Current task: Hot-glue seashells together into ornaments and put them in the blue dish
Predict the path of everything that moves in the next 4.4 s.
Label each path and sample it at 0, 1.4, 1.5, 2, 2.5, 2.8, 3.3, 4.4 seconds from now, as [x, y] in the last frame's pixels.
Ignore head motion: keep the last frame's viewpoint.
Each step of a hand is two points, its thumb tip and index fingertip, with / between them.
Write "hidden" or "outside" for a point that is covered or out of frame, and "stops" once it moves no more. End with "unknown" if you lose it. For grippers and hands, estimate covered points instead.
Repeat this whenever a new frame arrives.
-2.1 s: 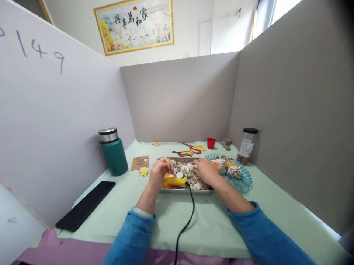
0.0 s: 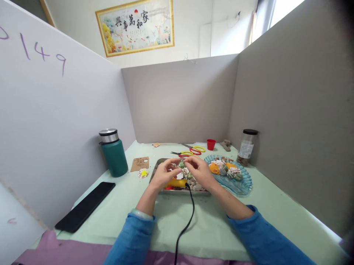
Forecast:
left hand: [182, 170]/[180, 161] [180, 167]/[179, 163] [184, 173]/[180, 163] [181, 170]/[180, 162] [184, 173]/[181, 165] [184, 171]/[179, 165] [177, 162]/[179, 166] [179, 168]/[180, 160]

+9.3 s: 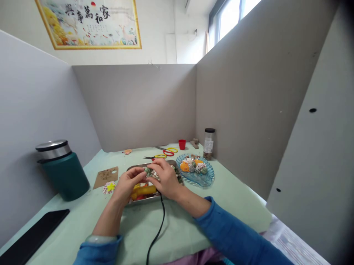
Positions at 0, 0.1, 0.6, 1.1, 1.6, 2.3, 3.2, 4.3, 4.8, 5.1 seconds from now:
yellow hot glue gun: [145, 191] [145, 191] [145, 191] [145, 191] [145, 191] [145, 191] [163, 157] stops
green seashell ornament: [148, 172] [148, 172] [161, 159] [197, 162] [198, 166] stops
left hand: [147, 173]/[145, 172] [147, 173]/[145, 172] [144, 168]/[143, 168] [145, 169]/[144, 174] [146, 169]/[144, 173] [132, 164]/[134, 168] unknown
right hand: [148, 177]/[148, 167] [148, 177]/[148, 168] [161, 163]/[162, 158] [200, 166]/[198, 161] [202, 164]/[199, 162] [168, 171]/[166, 173] [163, 162]/[165, 165] [155, 171]/[157, 168] [155, 173]/[157, 169] [156, 171]/[159, 170]

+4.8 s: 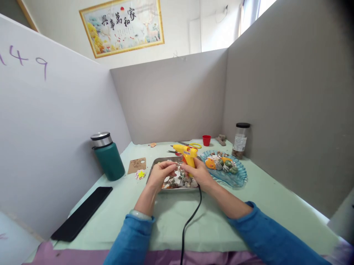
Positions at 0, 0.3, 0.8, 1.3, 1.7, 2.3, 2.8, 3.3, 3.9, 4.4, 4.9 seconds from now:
yellow hot glue gun: [187, 152] [188, 152] [190, 152] [184, 157] [184, 158] [184, 159] [185, 157] [185, 157] [184, 160] stops
left hand: [177, 166]/[176, 165] [177, 166]/[177, 167] [170, 161]/[170, 165] [165, 159]/[165, 162] [165, 159]/[165, 161] [166, 159]/[165, 161] [165, 160]/[165, 161] [166, 160]/[164, 159] [166, 159]/[163, 159] [164, 160]/[163, 159] [162, 160]/[164, 160]
right hand: [182, 165]/[184, 163] [183, 164]/[186, 163] [185, 161]/[185, 162] [182, 165]/[184, 172] [181, 166]/[186, 174] [181, 166]/[184, 173] [181, 166]/[186, 173] [181, 167]/[183, 169] stops

